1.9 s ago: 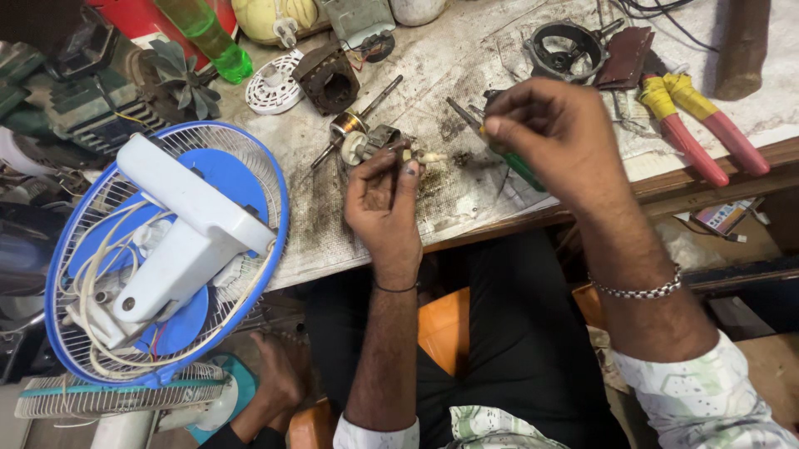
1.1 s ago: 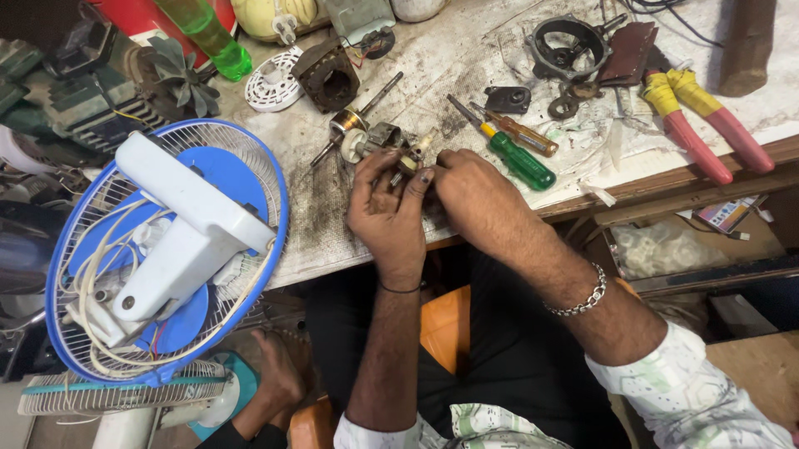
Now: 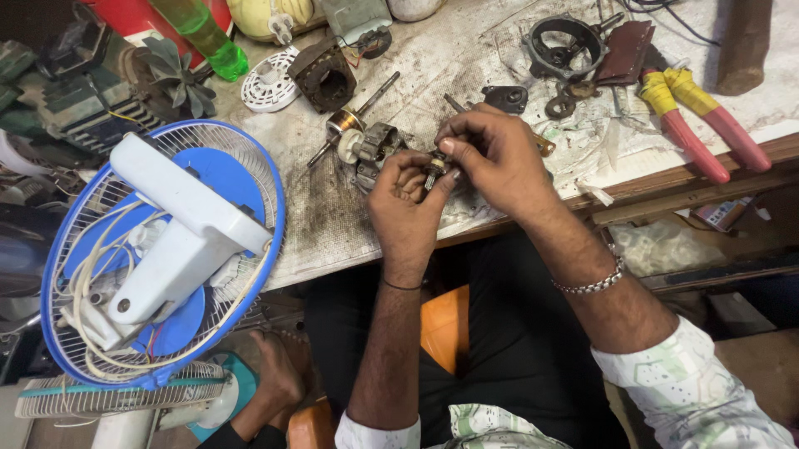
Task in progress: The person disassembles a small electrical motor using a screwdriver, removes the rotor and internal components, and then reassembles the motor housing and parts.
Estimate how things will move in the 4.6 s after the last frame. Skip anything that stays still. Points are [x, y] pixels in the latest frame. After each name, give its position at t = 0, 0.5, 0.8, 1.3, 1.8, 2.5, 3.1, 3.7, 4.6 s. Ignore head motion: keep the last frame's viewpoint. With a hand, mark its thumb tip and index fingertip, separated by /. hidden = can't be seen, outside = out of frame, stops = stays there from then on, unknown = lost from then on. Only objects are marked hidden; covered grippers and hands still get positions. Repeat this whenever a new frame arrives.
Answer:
small gear shaft with cream plastic stem: [436, 165] [430, 163] [426, 161] [414, 145] [416, 153] [429, 166] [412, 161] [378, 159] [413, 166]
left hand: [453, 177]/[430, 157] [448, 174]/[424, 137] [442, 170]/[426, 142] [399, 158]/[403, 141] [401, 159]/[410, 145] [440, 176]/[434, 151] [405, 166]/[411, 149] [374, 169]/[385, 150] [404, 171]/[414, 152]
right hand: [434, 138]/[432, 134] [437, 145]/[437, 134] [436, 144]/[440, 136] [445, 147]/[441, 136] [426, 158]/[428, 148] [445, 172]/[450, 154] [468, 186]/[468, 176] [488, 207]/[487, 206] [441, 156]/[435, 146]

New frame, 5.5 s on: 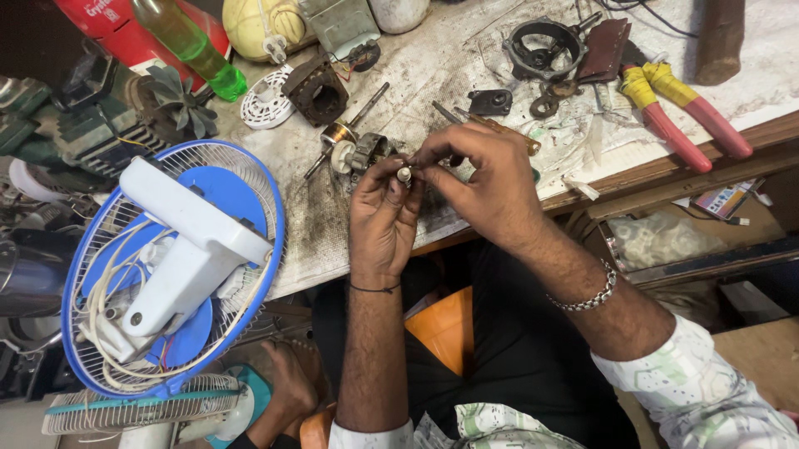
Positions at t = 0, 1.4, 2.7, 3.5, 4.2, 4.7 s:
small gear shaft with cream plastic stem: [404, 173] [414, 169] [441, 230] [440, 249] [452, 259] [431, 217]
left hand: [396, 181]/[397, 164] [405, 187]/[385, 141] [445, 251]/[428, 217] [442, 269]/[421, 231] [451, 281]/[434, 241] [431, 238]/[415, 200]
right hand: [423, 168]/[424, 158] [430, 167]/[430, 144] [465, 235]/[478, 225] [458, 262]/[471, 241] [461, 285]/[484, 256] [449, 228]/[453, 209]

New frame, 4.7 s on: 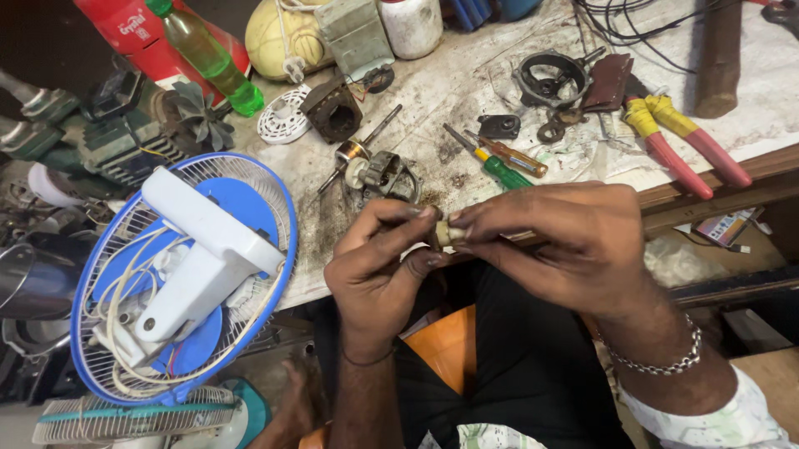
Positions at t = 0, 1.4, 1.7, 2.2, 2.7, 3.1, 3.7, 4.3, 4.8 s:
small gear shaft with cream plastic stem: [446, 233] [447, 193] [450, 200] [437, 197] [433, 202] [441, 198] [439, 199] [446, 205] [448, 202]
left hand: [445, 254]/[431, 216] [450, 219]/[360, 168] [455, 221]/[363, 171] [438, 217]/[348, 154] [422, 218]/[333, 155] [405, 218]/[314, 164] [414, 222]/[319, 164] [451, 229]/[433, 193] [438, 212]/[433, 187]
right hand: [463, 243]/[468, 226] [460, 189]/[445, 184] [459, 193]/[443, 189] [458, 190]/[452, 206] [461, 190]/[460, 210] [470, 186]/[470, 203] [469, 198]/[459, 177] [478, 205]/[471, 191] [473, 199]/[465, 193]

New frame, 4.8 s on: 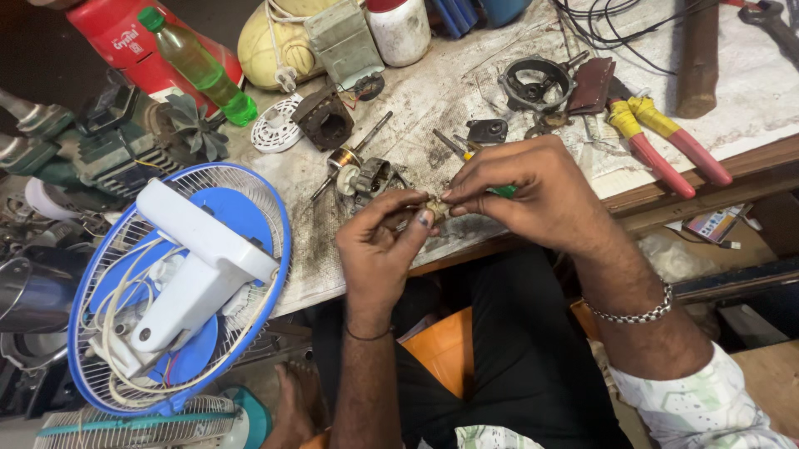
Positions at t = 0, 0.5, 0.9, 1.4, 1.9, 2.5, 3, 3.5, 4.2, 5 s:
small gear shaft with cream plastic stem: [436, 207] [453, 154] [450, 150] [421, 167] [405, 173] [401, 177] [400, 184] [399, 188] stops
metal motor end housing with gearbox: [376, 180] [376, 180] [376, 180] [365, 191] [353, 196] [360, 202] [357, 209] [360, 212] stops
left hand: [427, 217]/[422, 193] [349, 188]/[326, 169] [364, 187]/[329, 162] [406, 199]/[309, 146] [390, 199]/[335, 158] [409, 210]/[359, 164] [414, 214]/[373, 176] [418, 222]/[382, 177] stops
right hand: [460, 204]/[452, 198] [473, 160]/[477, 144] [468, 156]/[471, 143] [439, 177]/[446, 168] [431, 182]/[432, 168] [423, 184]/[419, 169] [424, 196]/[418, 180] [412, 199]/[422, 189] [410, 199]/[419, 191] [410, 209]/[422, 190]

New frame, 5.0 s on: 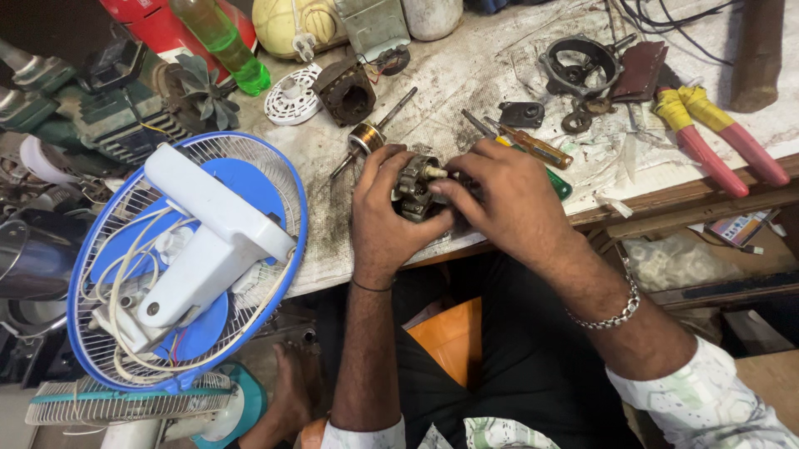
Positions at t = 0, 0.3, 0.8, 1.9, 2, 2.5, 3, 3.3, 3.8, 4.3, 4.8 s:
small gear shaft with cream plastic stem: [431, 172] [437, 175] [436, 175] [430, 174] [431, 175] [429, 169] [435, 169] [432, 170] [433, 163] [419, 157] [423, 154]
metal motor end housing with gearbox: [421, 188] [424, 190] [425, 190] [423, 198] [429, 199] [428, 195] [435, 202] [433, 197] [434, 192] [425, 182] [427, 177]
left hand: [447, 205]/[413, 155] [451, 213]/[417, 157] [452, 211]/[418, 156] [455, 220]/[421, 152] [462, 230]/[423, 152] [458, 225]/[419, 148] [458, 232]/[429, 146] [460, 231]/[421, 144] [462, 227]/[415, 136] [460, 213]/[398, 129] [461, 214]/[401, 131]
right hand: [440, 191]/[454, 172] [446, 177]/[457, 170] [445, 179]/[459, 179] [446, 181]/[457, 172] [446, 176]/[461, 171] [454, 182]/[449, 156] [447, 172]/[467, 171] [456, 181]/[454, 160] [454, 172]/[454, 143] [434, 159]/[438, 144] [444, 153]/[436, 133]

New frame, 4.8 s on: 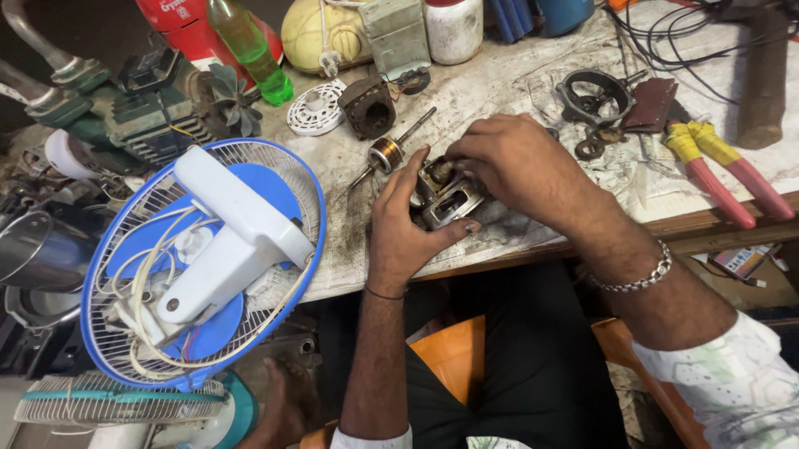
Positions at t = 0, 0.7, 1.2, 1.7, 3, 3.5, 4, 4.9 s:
small gear shaft with cream plastic stem: [443, 170] [440, 171] [442, 171] [442, 170] [469, 162] [505, 157] hidden hidden
left hand: [478, 229]/[424, 147] [481, 230]/[426, 148] [482, 234]/[429, 148] [480, 233]/[428, 149] [479, 230]/[428, 147] [443, 207]/[414, 161] [449, 219]/[439, 152] [452, 223]/[447, 159]
right hand: [464, 170]/[457, 151] [452, 175]/[461, 158] [455, 176]/[463, 161] [463, 173]/[459, 158] [489, 159]/[489, 146] [523, 172]/[524, 159] [510, 165]/[446, 170] [503, 162]/[456, 169]

